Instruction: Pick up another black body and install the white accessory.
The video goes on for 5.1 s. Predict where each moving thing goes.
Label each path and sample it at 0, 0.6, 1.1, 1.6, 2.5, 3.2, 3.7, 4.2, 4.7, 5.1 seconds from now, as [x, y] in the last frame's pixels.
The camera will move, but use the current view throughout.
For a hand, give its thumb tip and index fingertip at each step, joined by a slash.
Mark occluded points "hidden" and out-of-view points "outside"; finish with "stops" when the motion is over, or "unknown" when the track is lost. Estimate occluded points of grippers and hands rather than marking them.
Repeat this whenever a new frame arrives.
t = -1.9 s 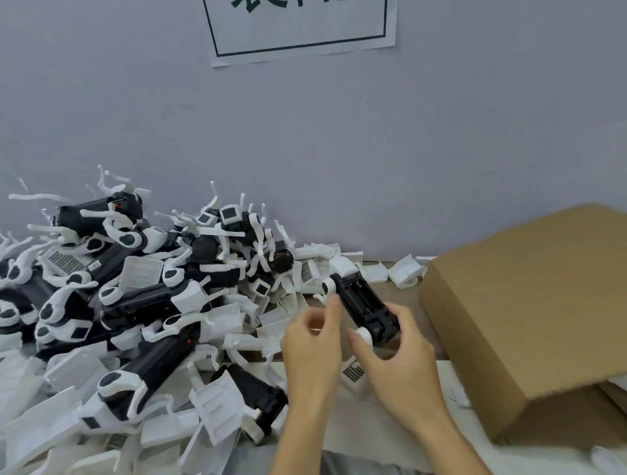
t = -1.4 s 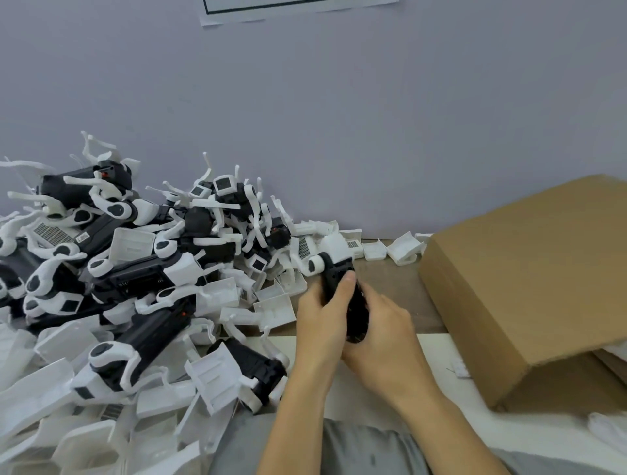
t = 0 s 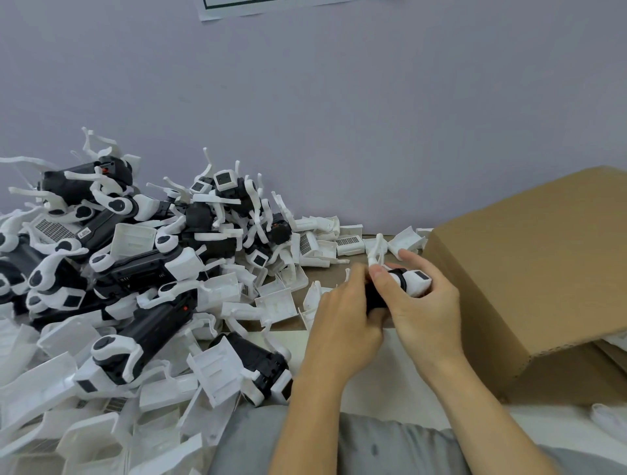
black robot dog body with white legs: [386, 288] [321, 266] [318, 271] [339, 277] [337, 273] [337, 275] [337, 273] [337, 275] [333, 274] [303, 273]
left hand: [373, 308]/[379, 287] [304, 258]/[322, 254] [298, 255]/[327, 256] [327, 265]/[359, 270] [329, 260]/[353, 266] [327, 261]/[351, 265] [329, 261]/[349, 265] [327, 262]/[352, 268] [323, 260]/[348, 261] [287, 261]/[290, 253]
right hand: [372, 268]/[392, 251] [386, 264]/[386, 248] [371, 274]/[346, 278] [346, 299]/[337, 278] [349, 301]/[340, 268] [348, 308]/[336, 274] [347, 301]/[339, 271] [343, 306]/[334, 275] [340, 300]/[332, 271] [381, 291]/[388, 301]

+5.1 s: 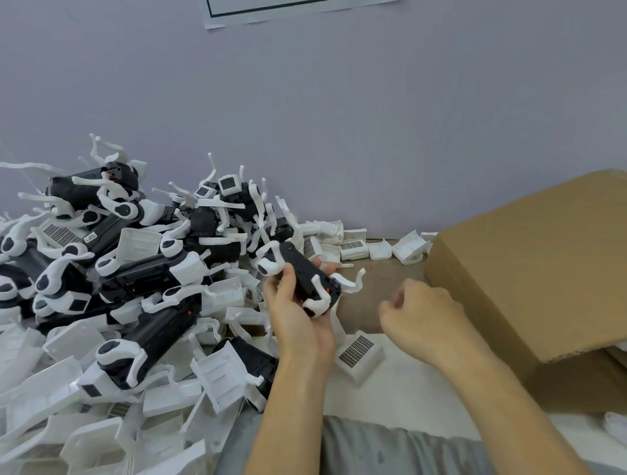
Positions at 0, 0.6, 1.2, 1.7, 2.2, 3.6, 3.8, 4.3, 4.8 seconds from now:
black robot dog body with white legs: [307, 277] [302, 278] [318, 272] [338, 284] [353, 291] [357, 293] [359, 292] [353, 289] [357, 284]
white cover with black grid: [359, 356] [365, 333] [395, 291] [384, 269] [381, 277] [362, 280] [367, 276] [362, 280] [360, 278]
left hand: [291, 265]/[294, 257] [310, 258]/[304, 258] [328, 255]/[332, 258] [348, 267]/[346, 268] [348, 267]/[366, 267] [344, 261]/[384, 269] [345, 262]/[379, 269] [354, 259]/[371, 265] [346, 253]/[366, 262]
right hand: [386, 296]/[393, 306] [352, 355]/[372, 320] [375, 307]/[395, 276] [377, 282]/[396, 242] [382, 300]/[366, 256] [349, 281]/[363, 273] [357, 279]/[371, 281] [343, 284]/[351, 267] [372, 258]/[365, 267]

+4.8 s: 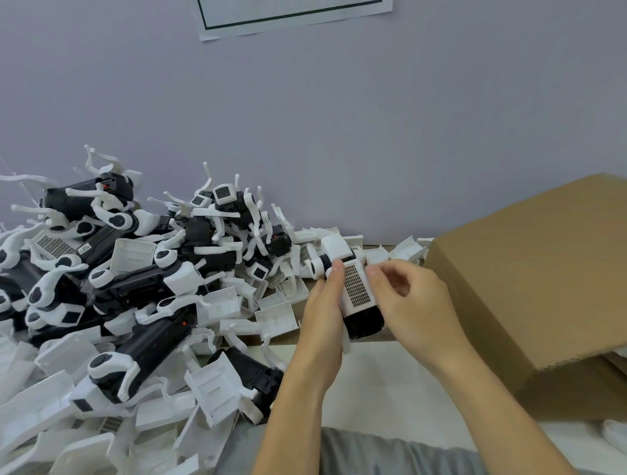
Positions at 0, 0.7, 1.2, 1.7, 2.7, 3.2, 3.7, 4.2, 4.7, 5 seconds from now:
black robot dog body with white legs: [353, 292] [362, 291] [364, 295] [366, 292] [365, 279] [385, 285] [375, 283] stops
white cover with black grid: [355, 287] [363, 290] [364, 295] [366, 290] [365, 275] [383, 276] [372, 274] [376, 271] [379, 268] [361, 275]
left hand: [340, 261]/[361, 269] [351, 265]/[370, 279] [352, 267]/[370, 291] [355, 281]/[372, 278] [356, 285]/[358, 265] [326, 251]/[325, 252] [332, 252]/[345, 266] [365, 256]/[347, 271] [331, 265]/[353, 259] [330, 260]/[349, 284]
right hand: [366, 266]/[359, 274] [368, 265]/[351, 285] [370, 267]/[355, 292] [369, 276]/[355, 281] [371, 284]/[358, 263] [400, 262]/[388, 267] [390, 267]/[383, 262] [397, 278]/[372, 285] [392, 267]/[397, 262] [368, 288]/[377, 266]

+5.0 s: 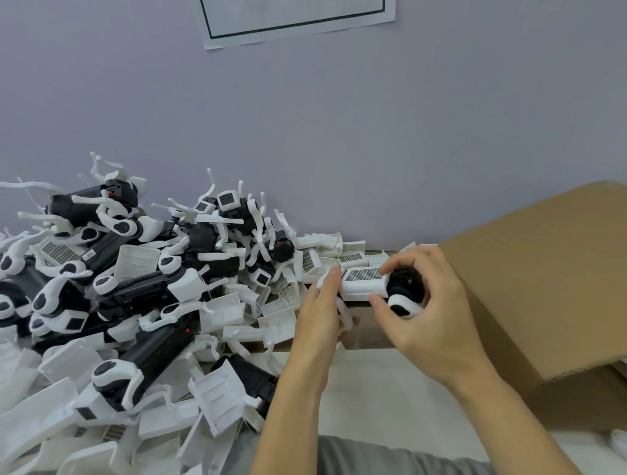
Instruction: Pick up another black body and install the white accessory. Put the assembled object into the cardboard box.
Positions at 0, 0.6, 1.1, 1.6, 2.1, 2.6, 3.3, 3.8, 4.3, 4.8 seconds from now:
black robot dog body with white legs: [380, 287] [357, 307] [552, 198] hidden hidden hidden hidden hidden hidden hidden
white cover with black grid: [364, 282] [361, 301] hidden hidden hidden hidden hidden hidden hidden hidden
black robot dog body with white legs: [245, 214] [245, 214] [245, 214] [245, 214] [239, 220] [270, 182] [374, 286] [371, 287] [343, 289] [354, 291]
left hand: [334, 266]/[353, 290] [337, 264]/[331, 282] [373, 300]/[385, 314] [310, 231]/[303, 213] [266, 219]/[242, 214] [242, 184]/[259, 172] [337, 321]/[369, 271] [322, 289]/[321, 285] [351, 284]/[357, 285] [356, 279]/[369, 287]
right hand: [372, 296]/[381, 273] [359, 330]/[357, 290] [566, 201]/[540, 193] [459, 197]/[434, 202] [367, 330]/[342, 327] [372, 328]/[348, 324] [408, 296]/[397, 286] [365, 319]/[390, 284] [337, 331]/[360, 290] [343, 332]/[352, 322]

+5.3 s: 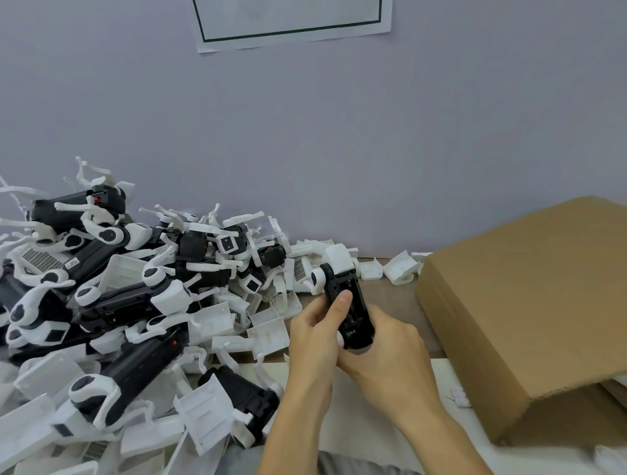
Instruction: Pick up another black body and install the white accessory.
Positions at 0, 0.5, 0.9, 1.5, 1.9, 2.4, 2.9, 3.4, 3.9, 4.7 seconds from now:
black robot dog body with white legs: [347, 303] [375, 308] [386, 315] [359, 304] [314, 303] [346, 298] [329, 305] [334, 304] stops
left hand: [349, 295]/[359, 294] [372, 324]/[389, 308] [382, 332]/[398, 317] [346, 298]/[350, 293] [332, 279]/[340, 294] [351, 289]/[346, 287] [321, 290]/[343, 296] [325, 291]/[338, 290] [327, 291]/[339, 286] [329, 290]/[337, 282]
right hand: [326, 342]/[343, 323] [359, 304]/[383, 274] [366, 299]/[389, 285] [370, 293]/[391, 266] [402, 294]/[397, 277] [416, 305]/[406, 287] [344, 345]/[324, 324] [340, 332]/[324, 316] [343, 332]/[330, 324] [345, 335]/[328, 326]

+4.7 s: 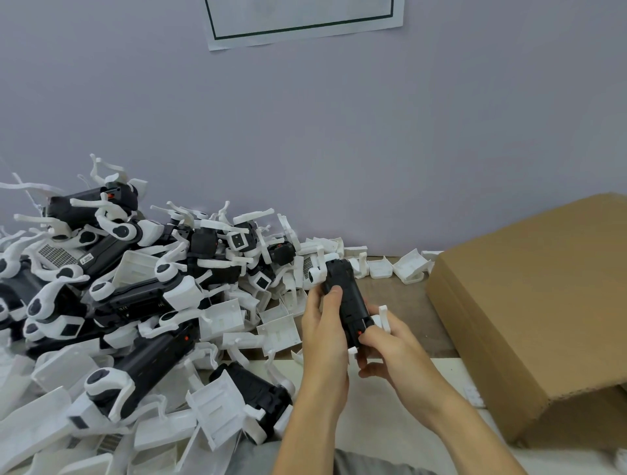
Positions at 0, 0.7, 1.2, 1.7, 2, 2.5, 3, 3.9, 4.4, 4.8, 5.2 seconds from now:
black robot dog body with white legs: [348, 302] [349, 302] [348, 300] [340, 298] [333, 303] [354, 297] [281, 276] [359, 303] [367, 306] [372, 301] [367, 299]
white cover with black grid: [315, 353] [315, 353] [315, 353] [315, 353] [315, 353] [315, 353] [315, 353] [388, 298] [381, 301] [380, 299] [371, 298]
left hand: [340, 288]/[348, 280] [341, 287]/[351, 277] [341, 288]/[348, 279] [335, 282]/[362, 287] [352, 286]/[346, 295] [340, 288]/[366, 296] [262, 272]/[282, 266] [349, 284]/[363, 304] [356, 293]/[378, 300] [363, 287]/[385, 293] [362, 286]/[380, 294]
right hand: [357, 333]/[339, 324] [351, 329]/[338, 323] [353, 325]/[340, 315] [378, 313]/[352, 310] [368, 301]/[366, 293] [377, 298]/[357, 287] [312, 387]/[302, 359] [382, 322]/[377, 272] [370, 307]/[389, 272] [361, 304]/[386, 267] [357, 309]/[377, 265]

